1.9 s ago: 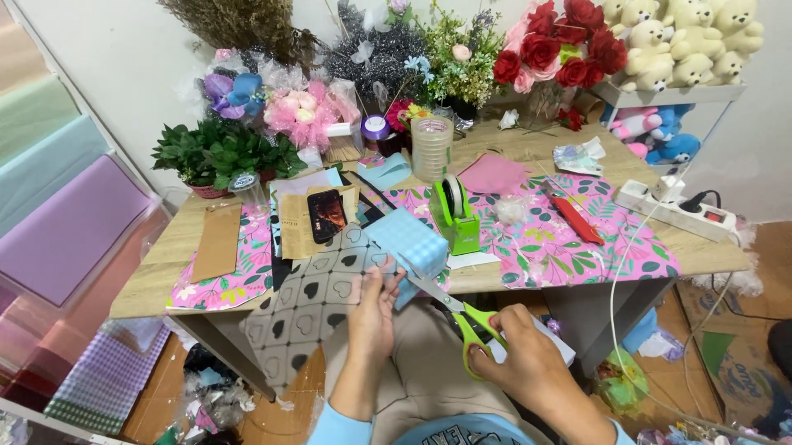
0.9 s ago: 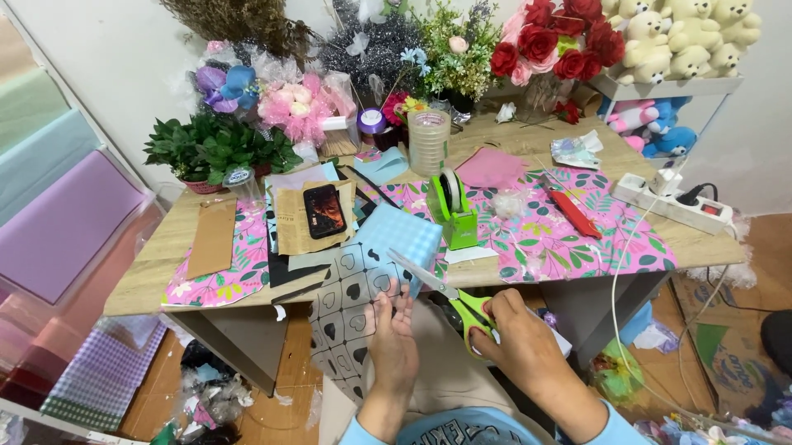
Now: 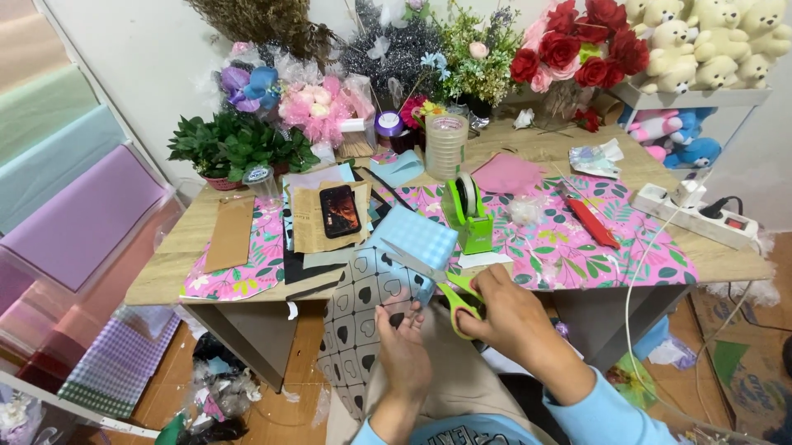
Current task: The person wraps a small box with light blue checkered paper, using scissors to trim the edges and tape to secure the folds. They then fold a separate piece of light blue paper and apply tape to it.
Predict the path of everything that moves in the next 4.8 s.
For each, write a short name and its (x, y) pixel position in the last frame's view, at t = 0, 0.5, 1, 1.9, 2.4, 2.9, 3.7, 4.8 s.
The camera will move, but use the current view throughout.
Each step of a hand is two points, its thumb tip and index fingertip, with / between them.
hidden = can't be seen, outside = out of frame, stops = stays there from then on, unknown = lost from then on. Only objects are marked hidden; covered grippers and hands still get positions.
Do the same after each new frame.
green-handled scissors: (443, 281) (425, 279) (415, 273) (503, 205) (521, 227) (536, 228) stops
translucent heart-patterned sheet: (363, 311) (365, 309) (365, 311) (308, 306) (250, 226) (313, 226) (283, 212) (313, 221)
left hand: (377, 313)/(401, 294) (384, 311)/(399, 297) (385, 310)/(406, 295) (307, 325)/(301, 332) (266, 247)/(254, 220) (288, 245)/(269, 227) (270, 238)/(243, 213) (304, 215)/(278, 193)
right hand: (460, 318)/(475, 296) (438, 307)/(451, 295) (426, 306)/(441, 289) (501, 229)/(512, 223) (521, 247)/(545, 236) (363, 181)/(364, 173) (325, 227)/(333, 188) (321, 235)/(329, 193)

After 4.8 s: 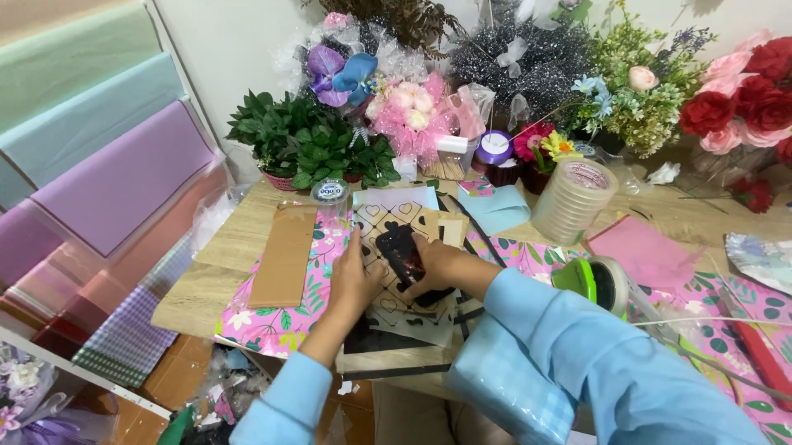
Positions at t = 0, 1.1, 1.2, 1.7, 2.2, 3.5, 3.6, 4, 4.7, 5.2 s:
left hand: (384, 264)/(356, 226) (373, 202)/(376, 201) (372, 203)/(376, 202) (371, 198)/(375, 201) (368, 201)/(372, 200) (376, 202)/(379, 200) (376, 202)/(378, 200) (368, 205)/(369, 203) (415, 205)/(409, 205) (415, 208)/(414, 211)
right hand: (402, 301)/(416, 237) (386, 196)/(379, 192) (383, 196)/(380, 192) (378, 195)/(379, 196) (382, 190)/(382, 188) (398, 179)/(392, 186) (414, 189)/(401, 187) (423, 203)/(411, 202) (423, 199)/(421, 199) (418, 204)/(423, 205)

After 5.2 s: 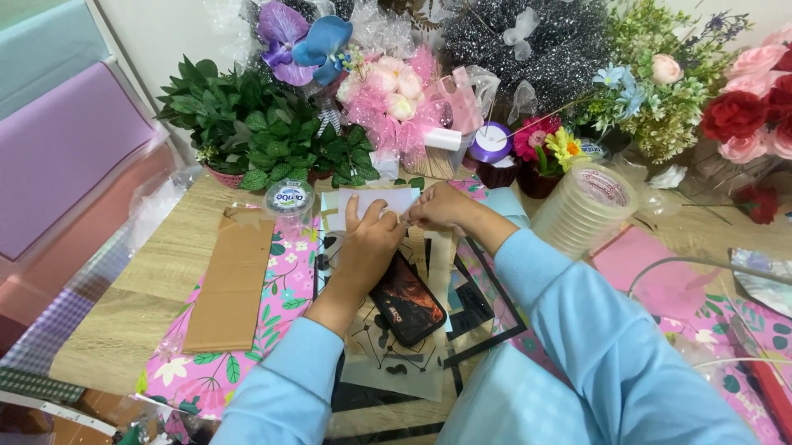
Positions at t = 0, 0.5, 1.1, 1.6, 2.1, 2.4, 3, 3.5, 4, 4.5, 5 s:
box wrapped in light blue checkered paper: (507, 399) (507, 399) (507, 399) (507, 399) (507, 399) (507, 399) (507, 399) (507, 399) (507, 399) (498, 384) outside
left hand: (399, 226)/(398, 231) (395, 224)/(394, 231) (378, 228)/(380, 220) outside outside outside outside outside outside outside outside
right hand: (402, 217)/(408, 219) (401, 210)/(403, 215) (511, 190)/(500, 191) outside outside outside outside (719, 427)/(738, 414) outside outside outside

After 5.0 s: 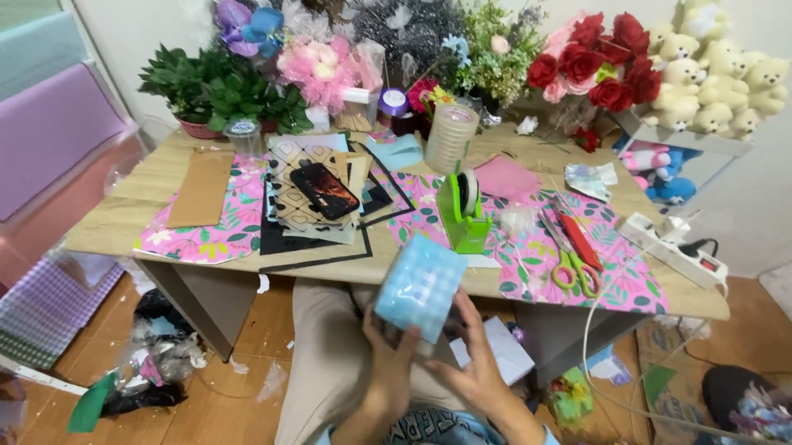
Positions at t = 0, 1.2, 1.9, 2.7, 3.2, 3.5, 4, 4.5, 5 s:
box wrapped in light blue checkered paper: (418, 289) (432, 291) (440, 276) (445, 275) (448, 271) (449, 266) (445, 267) (431, 271) (421, 271)
left hand: (412, 326)/(371, 307) (421, 343)/(404, 303) (437, 319)/(421, 277) (464, 320)/(444, 279) (463, 312)/(443, 270) (471, 308)/(454, 268) (457, 304)/(435, 264) (469, 325)/(439, 304) (441, 312)/(439, 323)
right hand: (426, 362)/(456, 295) (461, 341)/(457, 322) (473, 298)/(471, 293) (489, 292)/(480, 295) (480, 309)/(475, 287) (484, 307)/(480, 286) (475, 288)/(475, 277) (462, 294)/(460, 295) (464, 288)/(461, 287)

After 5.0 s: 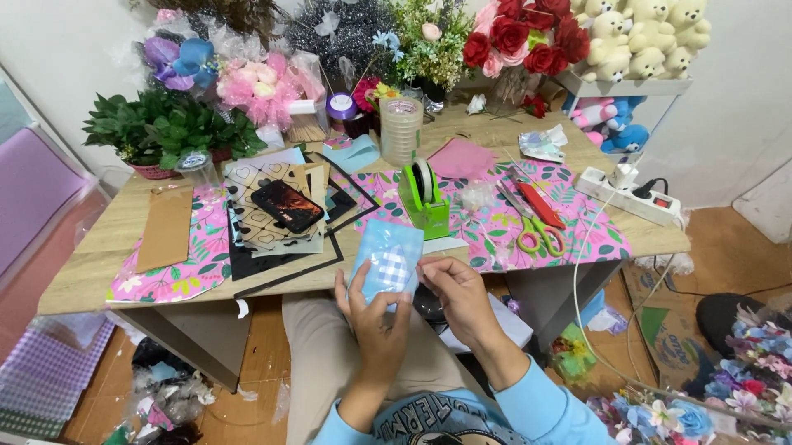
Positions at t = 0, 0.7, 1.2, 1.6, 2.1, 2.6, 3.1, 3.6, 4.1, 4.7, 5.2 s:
box wrapped in light blue checkered paper: (387, 262) (380, 263) (394, 274) (401, 279) (402, 278) (397, 274) (394, 276) (386, 272) (376, 278) (356, 268) (369, 268)
left hand: (407, 296)/(407, 308) (390, 298)/(388, 315) (428, 316)/(420, 322) (451, 326)/(452, 318) (447, 325)/(449, 321) (446, 320)/(432, 319) (442, 317)/(411, 314) (402, 308)/(399, 328) (386, 309)/(379, 330) (328, 292)/(330, 307) (316, 279)/(325, 281)
right hand: (426, 270)/(424, 269) (473, 216)/(469, 205) (406, 285)/(412, 234) (426, 260)/(417, 231) (422, 242)/(418, 232) (405, 254)/(412, 227) (410, 242)/(408, 237) (413, 232)/(415, 222) (502, 173)/(500, 165) (474, 206)/(471, 191) (422, 253)/(424, 232)

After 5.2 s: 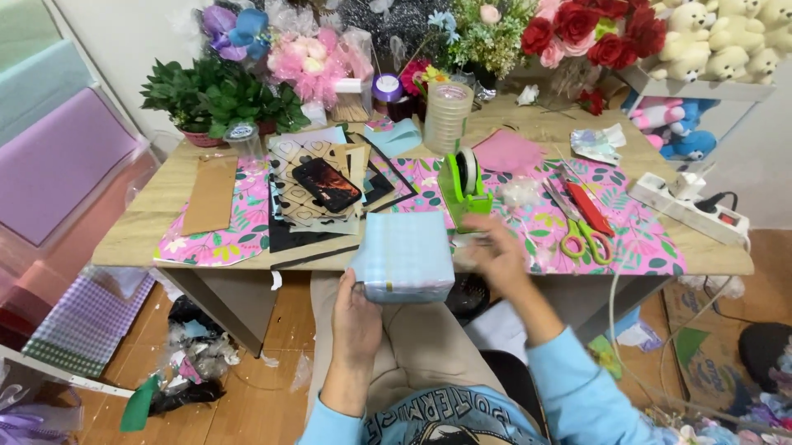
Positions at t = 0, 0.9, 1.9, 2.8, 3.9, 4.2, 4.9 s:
box wrapped in light blue checkered paper: (403, 256) (414, 260) (406, 250) (405, 249) (397, 260) (409, 269) (399, 287)
left hand: (350, 261)/(358, 263) (387, 283)/(360, 254) (409, 296)/(386, 294) (404, 296)/(379, 276) (407, 295)/(359, 238) (397, 302)/(363, 247) (413, 316)/(370, 261)
right hand: (458, 246)/(462, 225) (437, 288)/(445, 255) (455, 282)/(450, 254) (447, 282)/(450, 259) (439, 295)/(441, 275) (442, 295)/(443, 271) (440, 297)/(435, 284)

